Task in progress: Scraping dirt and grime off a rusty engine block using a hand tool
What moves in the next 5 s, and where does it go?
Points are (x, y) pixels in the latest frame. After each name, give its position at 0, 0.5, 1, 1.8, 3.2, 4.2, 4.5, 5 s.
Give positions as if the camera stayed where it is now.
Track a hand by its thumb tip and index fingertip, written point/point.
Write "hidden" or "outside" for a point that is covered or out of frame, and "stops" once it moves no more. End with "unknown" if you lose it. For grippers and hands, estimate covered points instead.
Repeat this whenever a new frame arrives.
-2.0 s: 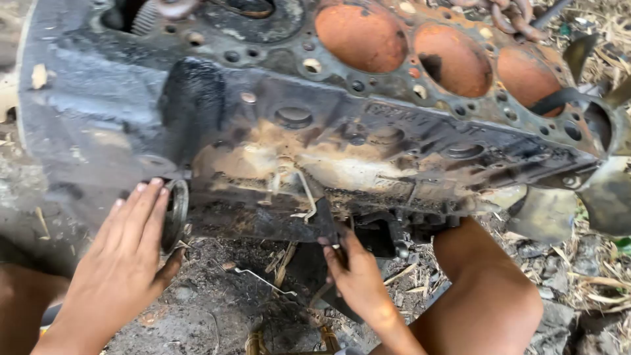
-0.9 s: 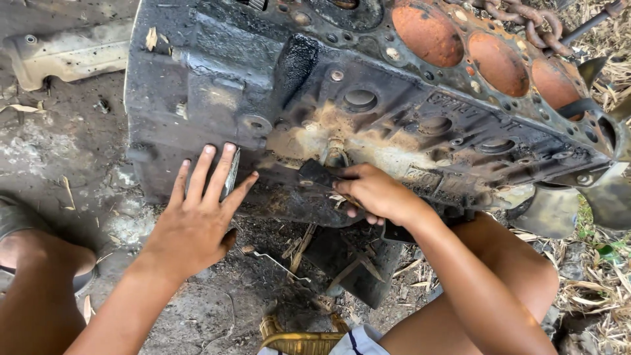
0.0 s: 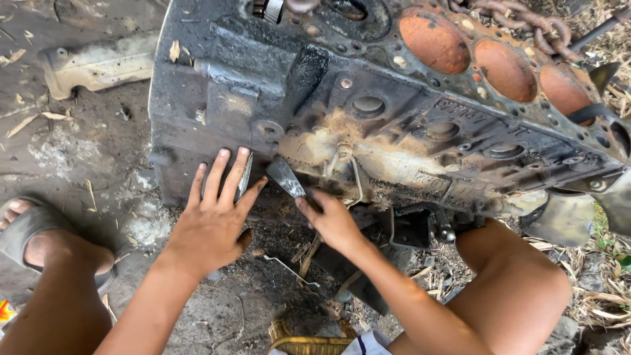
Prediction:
metal scraper with dark handle: (295, 187) (333, 191) (298, 174) (321, 177) (282, 181) (342, 226) (333, 231) (322, 226)
left hand: (244, 232)/(257, 175) (244, 233)/(256, 185) (242, 234)/(254, 183) (243, 231)/(250, 184) (246, 230)/(247, 185) (245, 229)/(248, 187) (249, 228)/(245, 187) (280, 245)/(288, 202)
right hand: (298, 202)/(301, 195) (340, 207)/(344, 168) (315, 189)/(306, 176) (338, 193)/(331, 186) (290, 199)/(286, 172) (358, 241)/(347, 217) (345, 248)/(341, 231) (337, 244)/(333, 233)

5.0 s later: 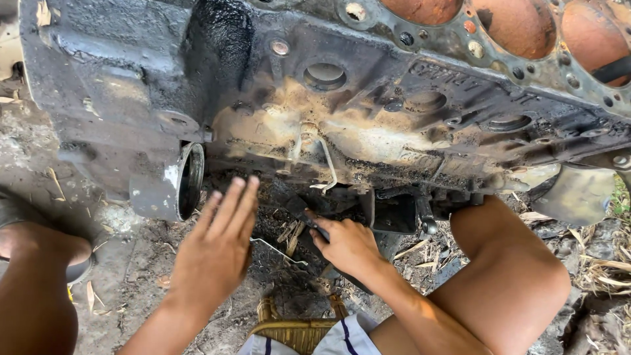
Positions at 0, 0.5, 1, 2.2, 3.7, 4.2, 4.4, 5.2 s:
metal scraper with dark handle: (304, 214) (284, 217) (282, 218) (282, 214) (290, 222) (291, 206) (289, 205) (271, 212)
left hand: (247, 242)/(255, 192) (225, 238)/(227, 194) (226, 242)/(229, 195) (225, 240)/(231, 194) (228, 235)/(234, 196) (224, 233)/(231, 195) (224, 234)/(232, 194) (230, 236)/(245, 200)
right hand: (318, 234)/(316, 220) (293, 240)/(294, 233) (292, 239)/(295, 234) (299, 230)/(297, 220) (304, 238)/(301, 228) (308, 224)/(303, 211) (303, 222)/(300, 211) (280, 231)/(271, 214)

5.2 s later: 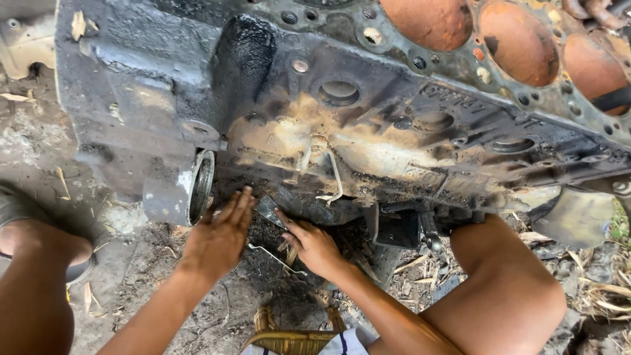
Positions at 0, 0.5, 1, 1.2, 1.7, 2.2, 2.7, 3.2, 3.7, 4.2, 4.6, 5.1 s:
metal scraper with dark handle: (275, 216) (278, 241) (310, 245) (306, 226) (313, 216) (314, 212) (313, 213) (307, 214) (310, 213) (302, 218) (303, 212) (297, 224)
left hand: (234, 238)/(250, 203) (262, 225)/(237, 192) (233, 255)/(248, 242) (217, 257)/(242, 245) (242, 279)/(236, 253) (247, 283)/(242, 243) (254, 276)/(240, 247) (252, 217)/(218, 190) (249, 223)/(230, 231) (227, 219)/(237, 190) (228, 226)/(227, 191) (229, 230)/(231, 186)
right hand: (284, 235)/(275, 218) (308, 252)/(279, 234) (329, 255)/(311, 233) (322, 240)/(327, 239) (329, 241)/(319, 236) (326, 231)/(318, 231) (323, 235)/(316, 234) (317, 229)/(320, 232) (318, 230)/(320, 235) (311, 235)/(314, 239) (307, 233)/(310, 238) (305, 234)/(307, 240)

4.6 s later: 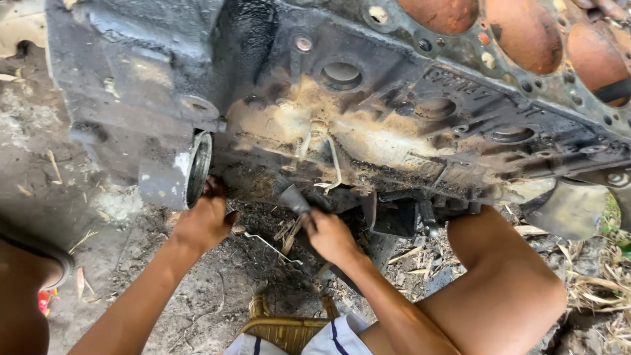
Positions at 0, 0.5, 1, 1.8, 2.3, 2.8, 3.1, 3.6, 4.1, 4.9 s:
metal scraper with dark handle: (299, 204) (293, 216) (289, 214) (295, 213) (282, 210) (276, 211) (274, 211) (298, 228) (301, 250) (310, 218)
left hand: (223, 215)/(223, 180) (224, 219)/(227, 175) (231, 222)/(223, 204) (208, 198)/(221, 178) (202, 201)/(215, 177) (218, 215)/(218, 201) (225, 221)/(220, 206) (287, 242)/(291, 207) (280, 245)/(286, 221) (272, 258)/(274, 243)
right hand: (302, 225)/(305, 230) (300, 225)/(302, 232) (300, 224)/(303, 228) (299, 227)/(306, 235) (293, 222)/(298, 228) (280, 216)/(282, 224) (280, 219)/(282, 229) (307, 248)/(315, 262) (304, 263)/(314, 275) (315, 233)/(327, 243)

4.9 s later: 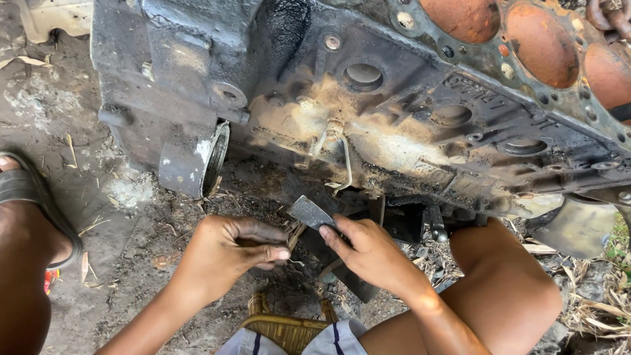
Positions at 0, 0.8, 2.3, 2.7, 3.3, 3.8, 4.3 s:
metal scraper with dark handle: (319, 219) (303, 215) (279, 208) (270, 206) (289, 201) stops
left hand: (283, 254)/(285, 240) (222, 222)/(237, 183) (236, 229)/(239, 181) (237, 228)/(241, 180) (235, 214)/(234, 176) (237, 220)/(240, 180) (239, 225)/(239, 181)
right hand: (324, 233)/(335, 244) (310, 230)/(305, 212) (288, 219)/(285, 212) (265, 215)/(264, 198) (290, 217)/(288, 190) (304, 215)/(304, 212) (290, 208)/(288, 200)

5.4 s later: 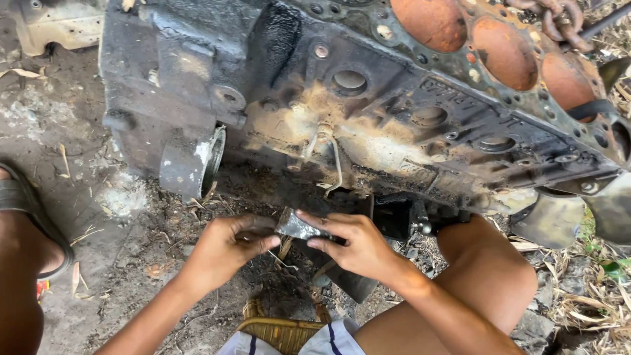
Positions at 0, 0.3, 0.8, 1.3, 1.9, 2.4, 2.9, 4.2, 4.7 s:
left hand: (274, 244)/(275, 228) (286, 248)/(290, 236) (283, 238)/(286, 227) (279, 228)/(283, 218) (264, 240)/(272, 229) (267, 249)/(270, 238) (273, 250)/(277, 240) (265, 244)/(266, 234) (264, 248)/(268, 238)
right hand: (311, 244)/(298, 217) (318, 251)/(303, 222) (316, 246)/(294, 220) (307, 248)/(292, 230) (327, 242)/(314, 221) (321, 238)/(310, 219) (322, 236)/(309, 215) stops

